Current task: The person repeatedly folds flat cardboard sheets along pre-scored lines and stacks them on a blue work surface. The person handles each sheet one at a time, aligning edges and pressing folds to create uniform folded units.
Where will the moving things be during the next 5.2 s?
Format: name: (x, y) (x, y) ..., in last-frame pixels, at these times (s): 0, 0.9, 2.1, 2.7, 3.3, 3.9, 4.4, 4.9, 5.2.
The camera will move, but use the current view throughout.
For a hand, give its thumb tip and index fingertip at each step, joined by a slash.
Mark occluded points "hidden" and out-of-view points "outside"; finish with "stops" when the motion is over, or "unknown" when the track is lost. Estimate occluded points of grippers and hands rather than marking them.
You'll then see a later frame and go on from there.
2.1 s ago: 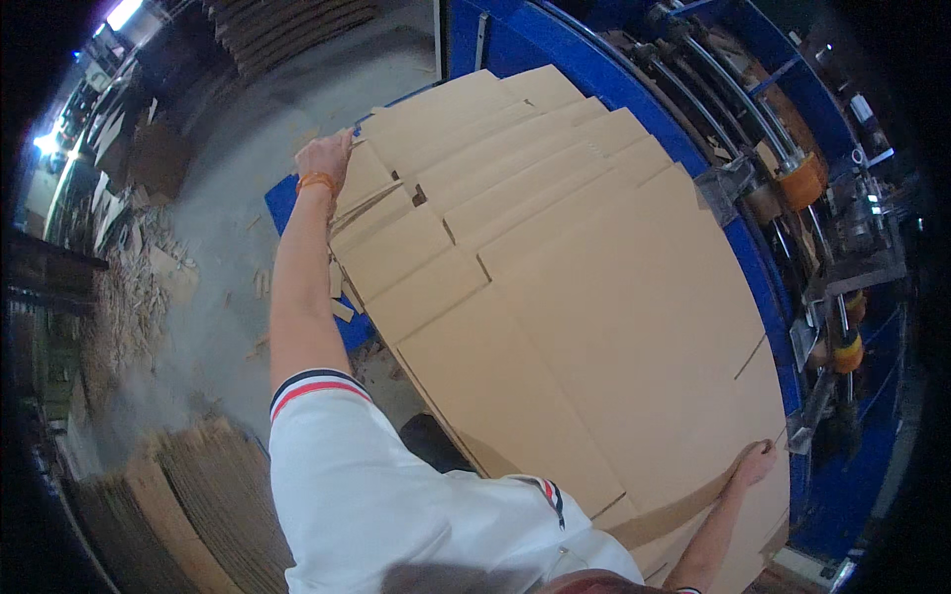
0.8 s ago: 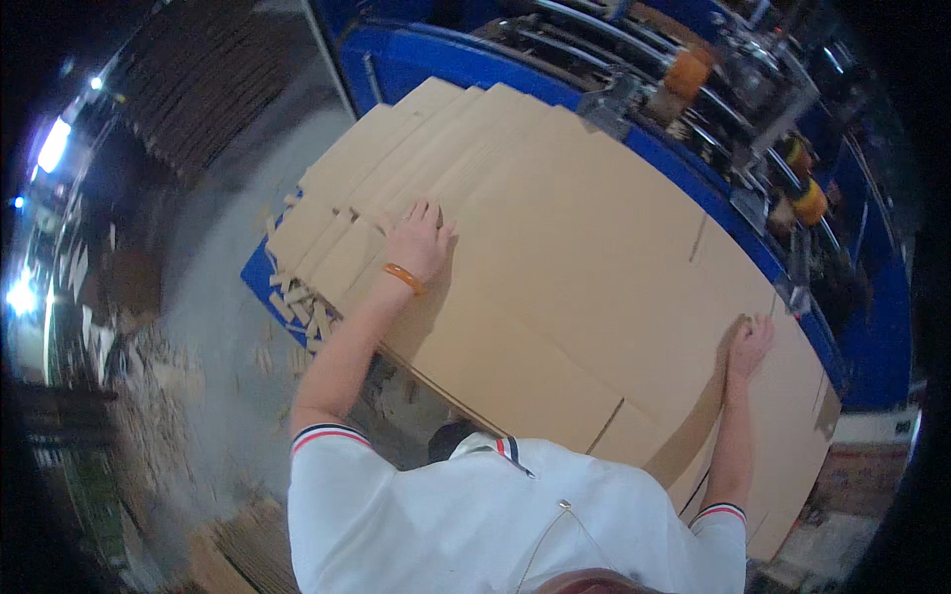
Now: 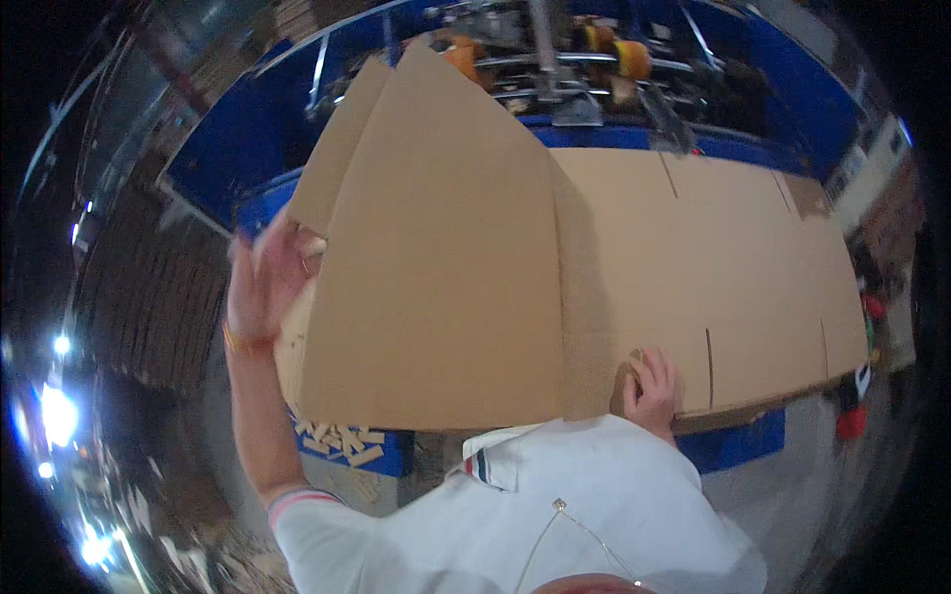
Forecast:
printed cardboard box sheet: (594, 275) (559, 269) (574, 212) (583, 183) (527, 92) stops
printed cardboard box sheet: hidden hidden (734, 284) (734, 284) (734, 284) (533, 277) (543, 274) (553, 273) (574, 267)
left hand: (265, 253)/(328, 228) (303, 331)/(299, 324) (455, 346)/(489, 319) (468, 315)/(500, 290) (374, 272)/(358, 255) (325, 296)/(311, 311) (266, 272)/(269, 266) (310, 348)/(298, 328) (264, 298)/(258, 290)
right hand: (630, 381)/(633, 364) (790, 403)/(793, 396) (666, 346)/(654, 324) (672, 306)/(656, 287) (671, 281)/(669, 261) (682, 325)/(682, 310) (697, 338)/(698, 325) (819, 397)/(812, 399) (806, 413)/(800, 402)

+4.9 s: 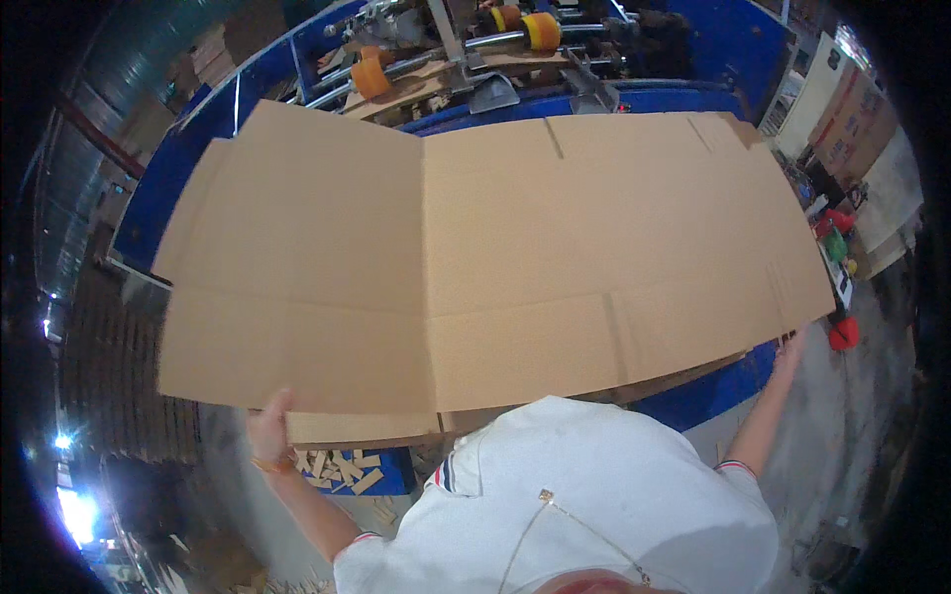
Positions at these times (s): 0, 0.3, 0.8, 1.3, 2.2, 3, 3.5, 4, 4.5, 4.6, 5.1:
printed cardboard box sheet: (498, 260) (512, 251) (488, 217) (509, 210) (453, 133) (420, 93) (420, 93) (420, 93) hidden hidden hidden
printed cardboard box sheet: hidden hidden (703, 230) (703, 230) (703, 230) (456, 280) (455, 274) (496, 256) (481, 227) (480, 206) (501, 211)
left hand: (279, 390)/(265, 372) (225, 352)/(218, 346) (327, 344)/(320, 335) (430, 363)/(455, 333) (397, 226)/(388, 194) (244, 346)/(229, 360) (182, 485)/(209, 414) (219, 355)/(206, 343) (310, 352)/(309, 349) (353, 346)/(342, 331) (424, 367)/(447, 334)
right hand: (799, 319)/(793, 322) (789, 338)/(780, 329) (678, 262)/(681, 233) (610, 334)/(598, 299) (563, 182)/(567, 151) (578, 189)/(578, 171) (678, 296)/(688, 276) (792, 339)/(783, 331) (686, 253)/(689, 227) (670, 238)/(668, 211) (577, 329)/(566, 308)

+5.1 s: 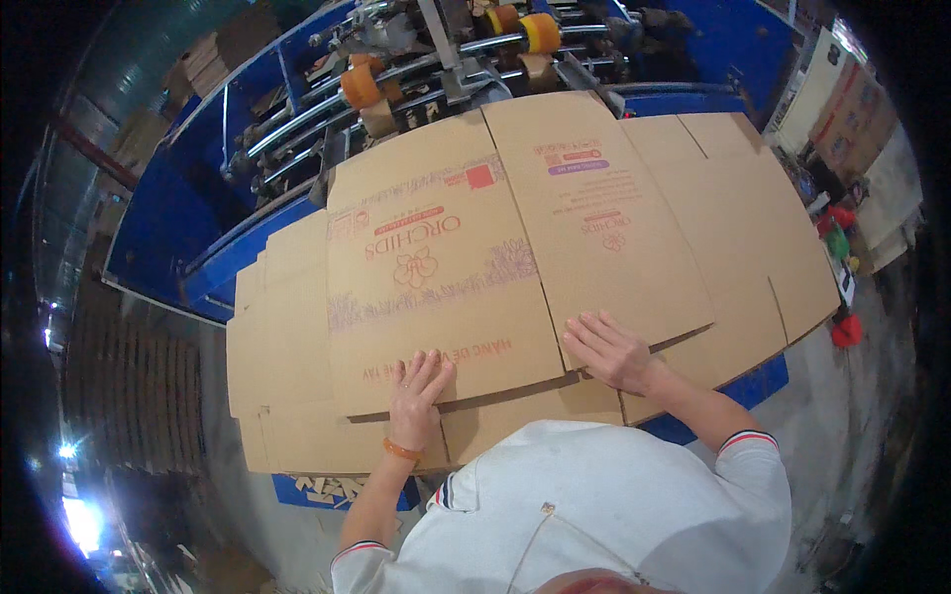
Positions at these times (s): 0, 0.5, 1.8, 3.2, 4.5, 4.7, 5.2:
printed cardboard box sheet: (505, 245) (489, 178) (425, 105) hidden hidden hidden hidden
printed cardboard box sheet: (721, 252) (721, 252) (422, 333) (486, 322) (528, 267) (521, 250) (492, 176)
left hand: (428, 395)/(451, 363) (408, 282)/(429, 247) (253, 364)/(241, 381) (273, 480)/(274, 464) (430, 399)/(449, 363) (425, 396)/(448, 364) (409, 282)/(429, 247)
right hand: (585, 357)/(573, 337) (557, 240)/(541, 214) (624, 265)/(619, 248) (761, 324)/(783, 328) (623, 351)/(610, 328) (597, 368)/(585, 341) (566, 241)/(548, 213)

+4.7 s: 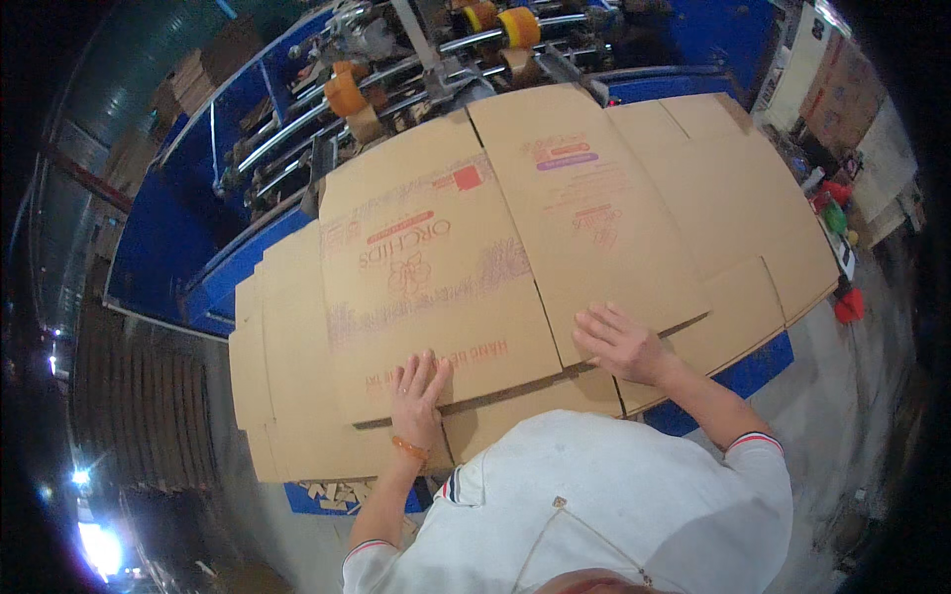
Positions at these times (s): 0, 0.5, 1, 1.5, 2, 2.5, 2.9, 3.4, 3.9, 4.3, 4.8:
printed cardboard box sheet: (498, 245) (468, 174) (435, 153) (336, 158) (336, 158) (336, 158) (336, 158) hidden hidden hidden hidden
printed cardboard box sheet: (713, 245) (713, 245) (713, 245) (713, 245) (713, 245) (713, 245) (450, 326) (469, 336) (484, 366) (494, 291) (481, 243)
left hand: (427, 397)/(446, 364) (404, 285)/(422, 248) (402, 243)/(391, 212) (276, 400)/(265, 409) (284, 436)/(277, 437) (322, 443)/(305, 467) (299, 471)/(297, 469) (287, 476)/(253, 460) (272, 411)/(270, 405) (424, 394)/(441, 363) (428, 368)/(453, 337)
right hand: (596, 359)/(582, 332) (557, 233)/(537, 207) (568, 184)/(574, 151) (600, 235)/(604, 203) (618, 273)/(621, 239) (714, 285)/(730, 266) (761, 300)/(776, 293) (791, 310)/(794, 319) (776, 321)/(784, 305) (665, 299)/(661, 279) (580, 337)/(563, 316)

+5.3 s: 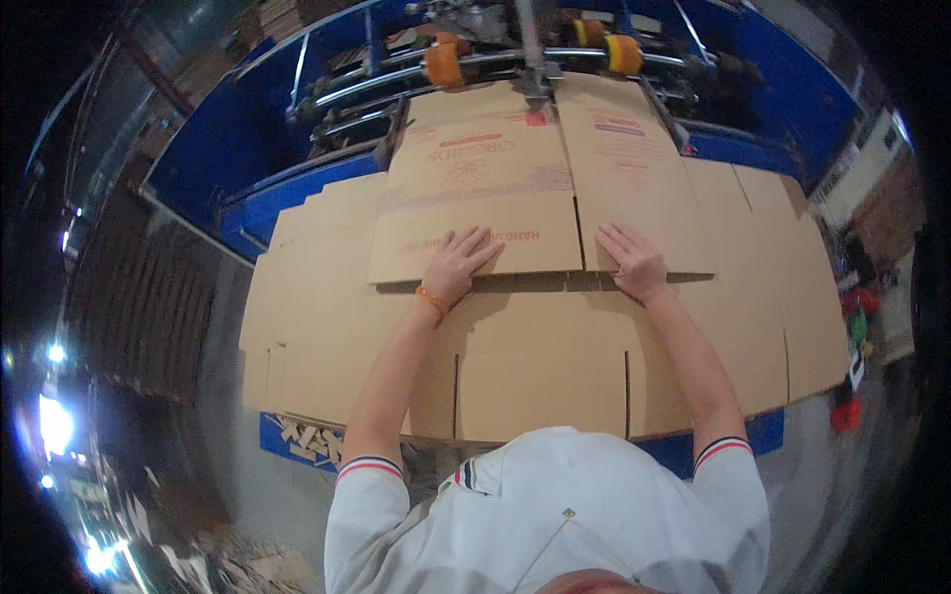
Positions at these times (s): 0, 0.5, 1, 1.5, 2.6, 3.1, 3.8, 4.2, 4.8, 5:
printed cardboard box sheet: (535, 186) (490, 99) (490, 99) (490, 99) (490, 99) hidden hidden hidden hidden hidden
printed cardboard box sheet: (550, 334) (550, 334) (513, 284) (488, 297) (558, 277) (573, 243) (559, 209) (532, 170) (503, 95) (503, 95)
printed cardboard box sheet: hidden hidden hidden hidden hidden (530, 307) (530, 307) (530, 307) (530, 307) (507, 294)
left hand: (470, 261)/(499, 243) (405, 255)/(386, 226) (278, 302)/(267, 314) (236, 276)/(215, 279) (296, 339)/(293, 329) (453, 369)/(481, 341) (457, 309)/(487, 284) (467, 243)/(485, 220) (324, 285)/(305, 276) (303, 305)/(291, 315)
right hand: (616, 258)/(599, 231) (631, 189)/(639, 165) (624, 196)/(625, 179) (640, 294)/(644, 275) (782, 403)/(792, 390) (672, 343)/(668, 322) (614, 309)/(598, 285) (609, 230)/(597, 210) (632, 230)/(639, 210) (632, 230)/(637, 214)

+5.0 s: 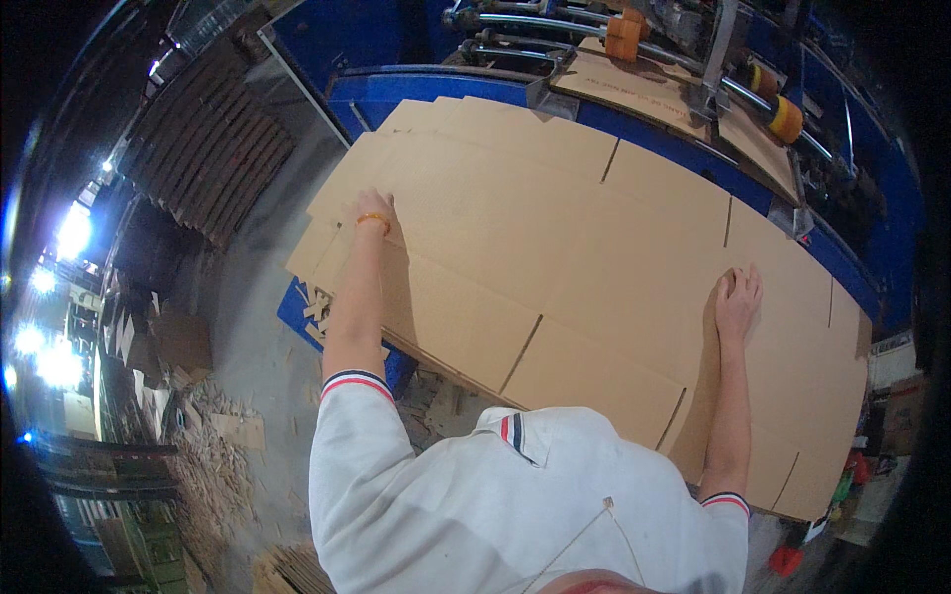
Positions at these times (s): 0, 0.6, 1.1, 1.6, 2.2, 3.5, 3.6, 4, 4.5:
printed cardboard box sheet: (617, 282) (637, 289) (637, 287) (678, 290) (689, 268) (683, 261) (684, 263) (685, 233) (680, 239)
left hand: (390, 196)/(373, 201) (355, 143)/(341, 141) (371, 279)/(357, 240) (366, 197)/(363, 187) (524, 326)/(566, 315) (490, 142)/(489, 169) (490, 142)/(487, 169) (495, 144)/(474, 167) (499, 143)/(479, 165)
right hand: (728, 282)/(738, 270) (719, 341)/(731, 324) (779, 518)/(775, 526) (768, 512)/(777, 512) (689, 389)/(705, 365) (804, 295)/(780, 295) (804, 296)/(780, 297) (797, 287)/(792, 304) (774, 289)/(786, 292)

